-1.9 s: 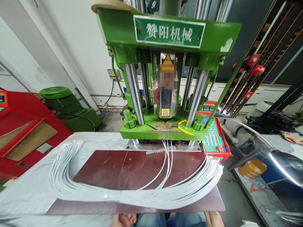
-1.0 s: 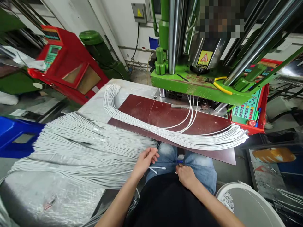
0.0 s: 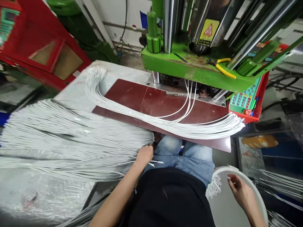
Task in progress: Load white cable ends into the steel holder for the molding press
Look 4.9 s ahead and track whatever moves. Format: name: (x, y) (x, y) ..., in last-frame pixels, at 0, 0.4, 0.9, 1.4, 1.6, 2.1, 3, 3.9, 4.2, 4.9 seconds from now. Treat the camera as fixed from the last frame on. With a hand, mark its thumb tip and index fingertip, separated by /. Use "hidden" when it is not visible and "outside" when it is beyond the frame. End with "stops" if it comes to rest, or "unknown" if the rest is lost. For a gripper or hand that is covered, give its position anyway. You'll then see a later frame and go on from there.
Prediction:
steel holder bar: (177, 94) (177, 94) (177, 94) (177, 94) (177, 94) (177, 94) (174, 96) (191, 107) stops
bunch of four white cables: (190, 98) (190, 98) (190, 98) (190, 98) (190, 98) (185, 101) (149, 85) (197, 90) stops
left hand: (153, 151)/(151, 152) (154, 153)/(150, 155) (156, 150)/(153, 148) (169, 152)/(167, 150) (180, 154)/(179, 155) (196, 135)/(193, 135) (168, 98)/(165, 103) (182, 116)/(176, 120) (183, 116)/(174, 119) (182, 112)/(173, 116)
right hand: (226, 179)/(227, 177) (200, 164)/(199, 162) (194, 151)/(195, 150) (187, 158)/(187, 155) (192, 174)/(189, 170) (189, 88)/(179, 97) (186, 99)/(184, 96) (212, 128)/(206, 123) (196, 121)/(185, 125) (192, 126)/(182, 135)

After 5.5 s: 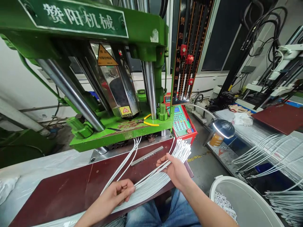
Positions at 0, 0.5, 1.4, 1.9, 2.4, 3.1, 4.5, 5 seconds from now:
steel holder bar: (147, 156) (147, 156) (147, 156) (147, 156) (147, 156) (147, 156) (164, 161) (162, 160)
bunch of four white cables: (151, 173) (176, 181) (175, 187) (170, 191) (164, 189) (164, 192) (166, 193) (166, 190)
left hand: (135, 186)/(128, 198) (175, 208)/(176, 205) (174, 172)/(179, 175) (169, 174)/(174, 176) (164, 175)/(168, 176) (165, 178)/(170, 180) (169, 177)/(171, 184) (167, 175)/(168, 180)
right hand: (167, 154)/(160, 161) (171, 159)/(164, 171) (172, 155)/(166, 153) (165, 164)/(160, 162) (159, 163)/(155, 160) (151, 162)/(149, 164) (163, 161)/(158, 157) (163, 161)/(158, 158)

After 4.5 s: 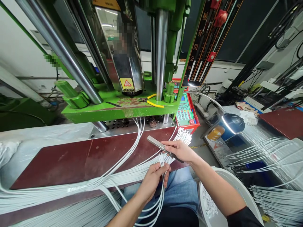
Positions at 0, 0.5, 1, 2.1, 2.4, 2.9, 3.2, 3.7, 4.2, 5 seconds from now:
left hand: (169, 164)/(170, 171) (167, 161)/(167, 166) (166, 164)/(164, 172) (163, 164)/(162, 170) (163, 163)/(162, 169) (161, 161)/(162, 164) (161, 162)/(160, 167) (161, 162)/(158, 168) (163, 162)/(160, 167) (156, 160)/(156, 164)

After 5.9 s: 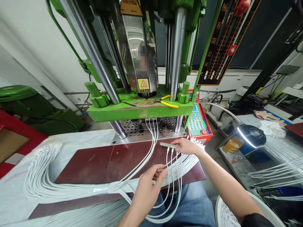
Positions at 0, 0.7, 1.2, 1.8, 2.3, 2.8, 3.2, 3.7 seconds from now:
steel holder bar: (171, 146) (161, 151) stops
steel holder bar: hidden hidden hidden (148, 133) (155, 163) (154, 168) (153, 169) (162, 171)
bunch of four white cables: (154, 138) (155, 138) (150, 136) (157, 154) (161, 194) (163, 200) (166, 207) (169, 203)
white plastic molding runner: hidden hidden hidden (149, 133) (153, 166) (158, 169) hidden hidden
left hand: (167, 171)/(164, 168) (156, 129)/(159, 132) (151, 125)/(155, 126) (154, 149)/(161, 154) (138, 157)/(142, 164) (144, 159)/(147, 167) (150, 159)/(152, 164) (152, 162)/(153, 170)
right hand: (177, 150)/(170, 146) (160, 135)/(159, 136) (159, 122)/(162, 123) (164, 122)/(161, 129) (167, 165)/(164, 154) (171, 172)/(165, 159) (158, 182)/(154, 164) (191, 161)/(190, 160)

